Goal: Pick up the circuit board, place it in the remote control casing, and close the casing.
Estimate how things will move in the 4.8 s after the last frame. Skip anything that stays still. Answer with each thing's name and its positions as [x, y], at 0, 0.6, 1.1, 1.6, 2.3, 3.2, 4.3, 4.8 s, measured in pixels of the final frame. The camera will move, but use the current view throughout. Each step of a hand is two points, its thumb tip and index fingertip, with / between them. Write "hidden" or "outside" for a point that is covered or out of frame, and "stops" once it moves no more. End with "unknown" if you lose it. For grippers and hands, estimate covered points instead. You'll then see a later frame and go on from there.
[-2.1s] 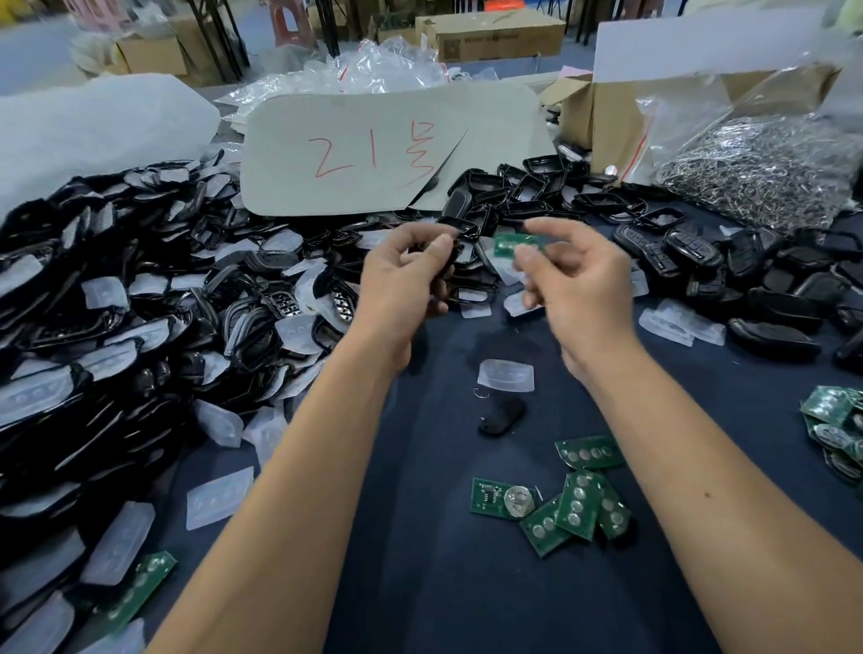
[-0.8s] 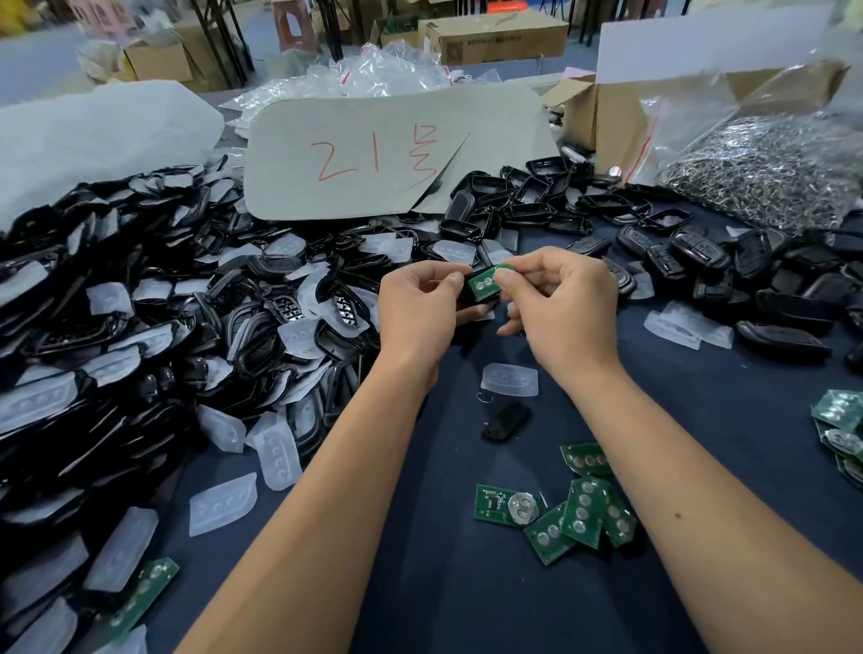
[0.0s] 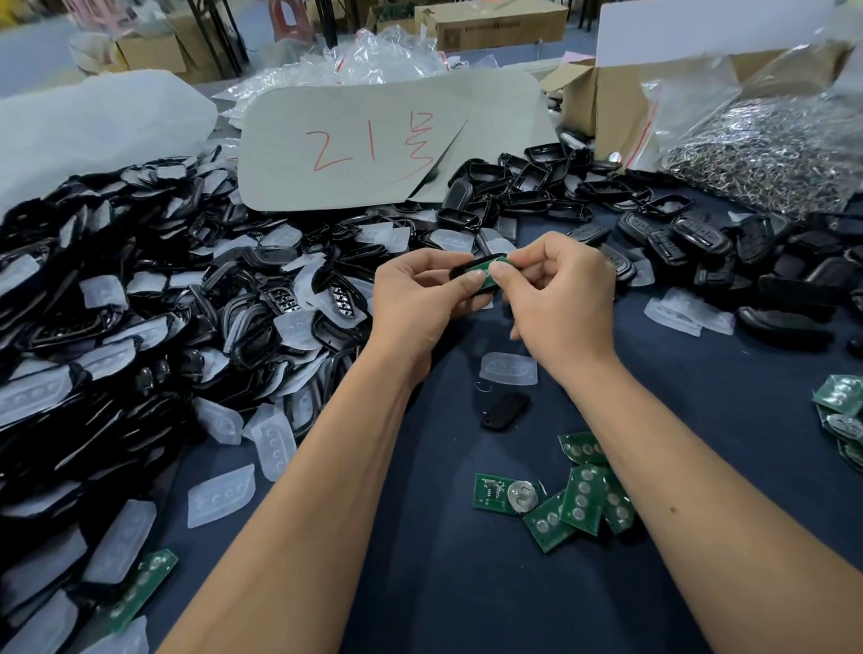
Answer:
green circuit board: [485, 275] [483, 266] [486, 258] [488, 289] [481, 319] [481, 319] [481, 319] [463, 283]
black remote casing half: [479, 267] [484, 260] [485, 256] [488, 285] [482, 322] [482, 322] [482, 322] [464, 284]
black remote cover with button pad: [529, 294] [529, 294] [529, 294] [529, 294] [524, 274] [518, 245] [526, 251] [528, 250]
left hand: [479, 284]/[472, 269] [482, 279]/[474, 256] [476, 264]/[464, 254] [472, 280]/[489, 260] [495, 270]/[497, 267] [501, 262]/[506, 261] [504, 252]/[483, 265] [461, 259]/[445, 266]
right hand: [500, 262]/[510, 270] [491, 265]/[506, 265] [531, 228]/[502, 254] [537, 249]/[527, 249] [518, 271]/[513, 260] [533, 254]/[528, 226] [524, 242]/[528, 233] [542, 241]/[523, 226]

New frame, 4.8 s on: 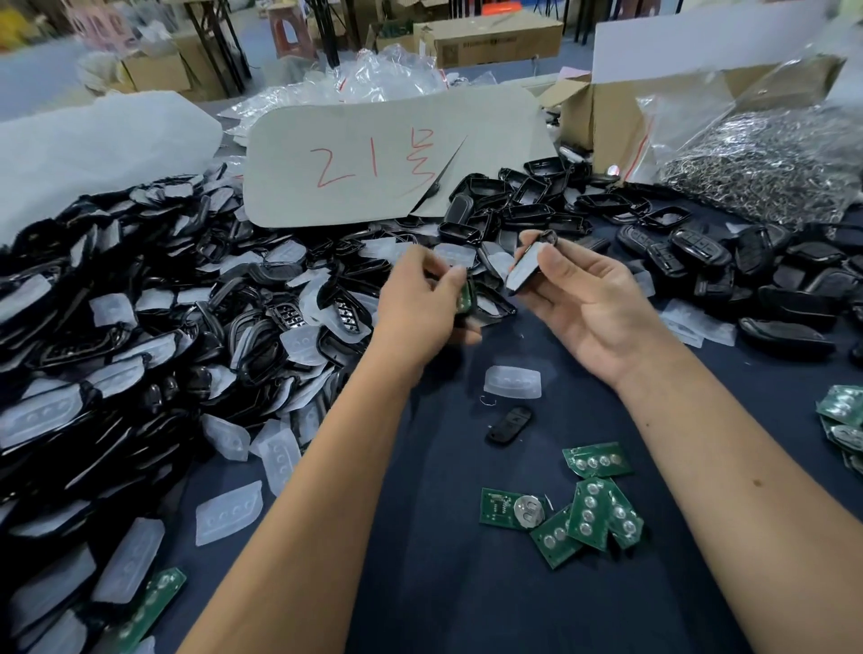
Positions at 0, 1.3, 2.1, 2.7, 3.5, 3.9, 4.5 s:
black remote casing half: [467, 298] [463, 283] [492, 290] [496, 295] [484, 271] [489, 272] [515, 252]
black remote cover with button pad: [529, 264] [499, 290] [505, 276] [500, 288] [484, 270] [488, 272] [514, 253]
left hand: [462, 273]/[447, 280] [463, 282]/[457, 274] [498, 306]/[509, 283] [482, 315]/[490, 289] [492, 303]/[479, 273] [497, 300]/[480, 282] [514, 272]/[494, 251]
right hand: [543, 256]/[524, 240] [508, 283]/[499, 273] [494, 273]/[510, 275] [494, 297]/[497, 278] [504, 273]/[504, 258] [510, 256]/[500, 274] [536, 246]/[531, 275]

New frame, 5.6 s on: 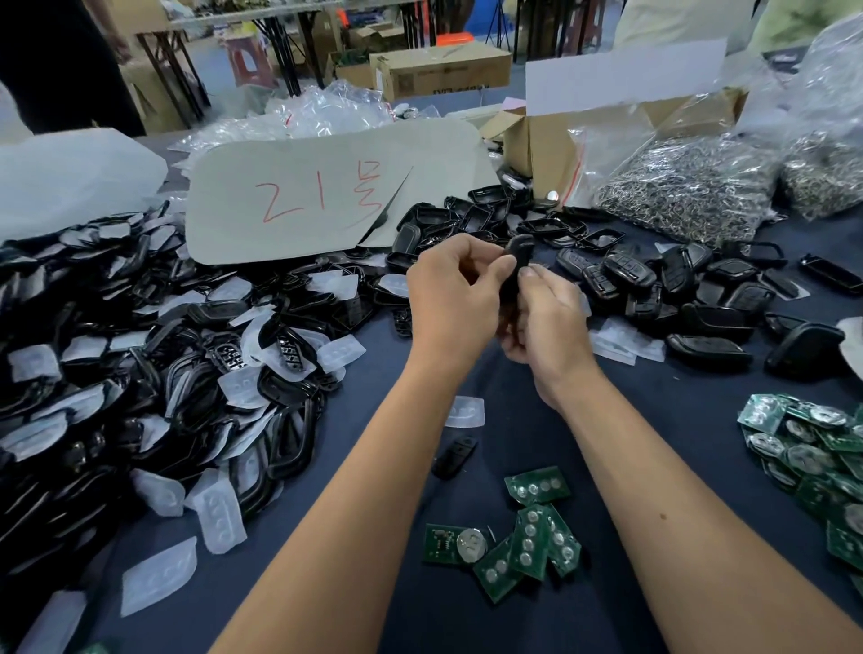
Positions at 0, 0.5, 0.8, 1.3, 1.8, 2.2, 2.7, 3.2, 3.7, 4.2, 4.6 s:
black remote casing half: [515, 264] [499, 271] [544, 260] hidden hidden hidden hidden hidden hidden hidden hidden
black remote cover with button pad: [515, 264] [499, 271] [544, 260] hidden hidden hidden hidden hidden hidden hidden hidden
green circuit board with coin battery: [456, 545] [456, 545] [456, 545] [456, 545] [456, 545] [442, 534] [420, 314] [438, 329] [437, 332] [436, 327] [417, 311]
black remote casing half: hidden hidden hidden [425, 215] [425, 237] [407, 320] [400, 331] [425, 335] [428, 335] [432, 323] [412, 305]
left hand: [504, 262]/[502, 262] [495, 258]/[491, 268] [524, 256]/[537, 269] [473, 247]/[466, 235] [445, 256]/[428, 259] [396, 327]/[398, 316] [389, 326]/[410, 310] [411, 331]/[422, 327] [422, 332]/[419, 327] [418, 334]/[413, 325] [404, 312]/[395, 299]
right hand: [523, 271]/[495, 288] [514, 260]/[485, 293] [558, 254]/[534, 276] [554, 272]/[544, 279] [428, 548]/[437, 497] [438, 544]/[435, 493] [428, 311]/[424, 321] [448, 304]/[460, 317] [441, 307]/[461, 320] [429, 326]/[468, 311] [430, 312]/[434, 306]

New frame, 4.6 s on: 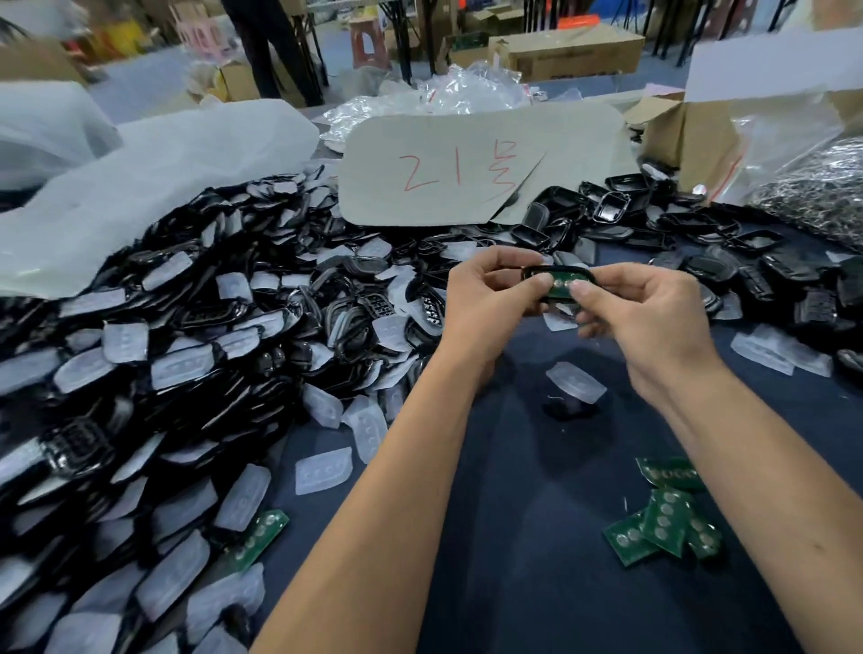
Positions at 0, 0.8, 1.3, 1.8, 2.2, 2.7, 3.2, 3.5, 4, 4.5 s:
green circuit board with coin battery: [560, 285] [299, 257] [371, 232] [329, 230] [335, 230] [340, 230] [583, 346] [596, 340] stops
black remote casing half: [558, 278] [288, 250] [359, 224] [320, 225] [327, 223] [332, 223] [583, 344] [598, 342] stops
black remote cover with button pad: hidden hidden hidden hidden hidden [399, 266] [603, 262] [585, 273] [605, 280] [619, 271]
left hand: [543, 285]/[538, 271] [287, 240]/[283, 224] [370, 209]/[369, 188] [325, 212]/[322, 196] [335, 213]/[335, 196] [340, 215]/[338, 198] [590, 324]/[579, 309] [573, 284]/[570, 271] [587, 284]/[590, 278] [594, 289]/[595, 291]
right hand: [570, 288]/[577, 282] [386, 253]/[362, 244] [401, 260]/[407, 255] [440, 267]/[417, 271] [438, 260]/[418, 273] [416, 255]/[408, 261] [628, 269]/[614, 273] [599, 292]/[587, 292] [621, 286]/[621, 258] [610, 281]/[615, 269]

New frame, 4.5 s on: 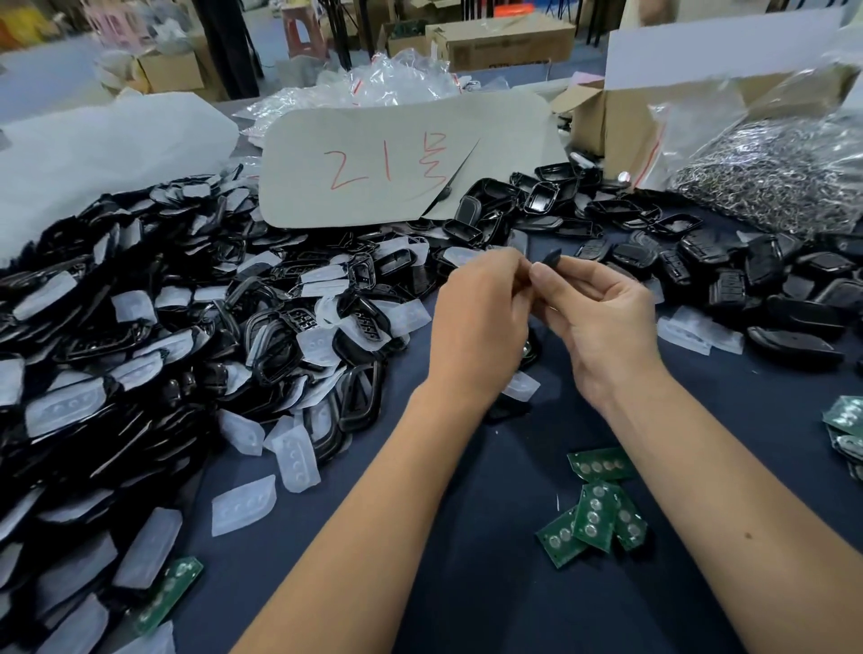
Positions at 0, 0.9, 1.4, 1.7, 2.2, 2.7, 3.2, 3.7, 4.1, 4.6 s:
green circuit board with coin battery: [527, 349] [492, 288] [497, 288] [504, 281] hidden hidden hidden [348, 232] [236, 236] [511, 347]
black remote casing half: [530, 351] [492, 287] [497, 286] [504, 282] [526, 294] [525, 296] [506, 299] [344, 229] [233, 236] [511, 341]
black remote cover with button pad: [545, 266] [536, 286] [533, 289] [533, 291] [537, 282] [528, 294] [513, 295] [445, 254] hidden hidden
left hand: [523, 285]/[525, 286] [491, 301]/[475, 288] [497, 300]/[483, 289] [505, 298]/[497, 293] [535, 306]/[537, 297] [515, 336]/[515, 317] [513, 301]/[503, 306] [357, 237]/[351, 243] [240, 238]/[229, 223] [506, 334]/[499, 314]
right hand: [535, 276]/[540, 263] [551, 276]/[528, 264] [545, 278]/[528, 268] [540, 280]/[530, 270] [529, 277]/[538, 267] [532, 285]/[531, 254] [518, 274]/[517, 270] [442, 211]/[449, 222] [317, 290]/[327, 290] [537, 237]/[532, 232]

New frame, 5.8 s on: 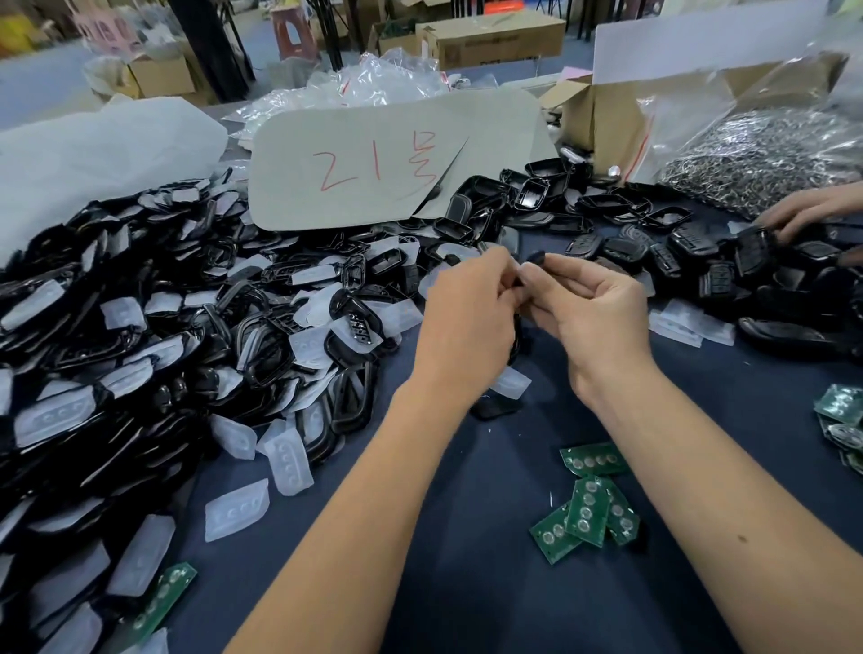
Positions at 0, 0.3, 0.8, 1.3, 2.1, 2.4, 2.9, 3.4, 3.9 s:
green circuit board with coin battery: [507, 344] [508, 344] [495, 330] [479, 295] hidden hidden hidden hidden hidden
black remote casing half: [518, 342] [518, 342] [497, 322] [480, 293] [516, 301] [516, 305] [526, 308] [516, 315] [505, 287]
black remote cover with button pad: [531, 266] [551, 258] [551, 266] [523, 290] [527, 287] [525, 292] [528, 302] [517, 311] [505, 286]
left hand: [511, 288]/[508, 299] [530, 280]/[527, 284] [505, 311]/[487, 293] [479, 308]/[462, 287] [512, 299]/[517, 297] [520, 324]/[514, 311] [509, 328]/[518, 308] [504, 337]/[504, 296] [522, 315]/[504, 287]
right hand: [524, 270]/[536, 262] [541, 266]/[544, 257] [568, 261]/[551, 241] [541, 281]/[521, 266] [525, 286]/[530, 272] [514, 284]/[530, 278] [527, 306]/[521, 287] [512, 325]/[508, 305] [527, 275]/[518, 299]

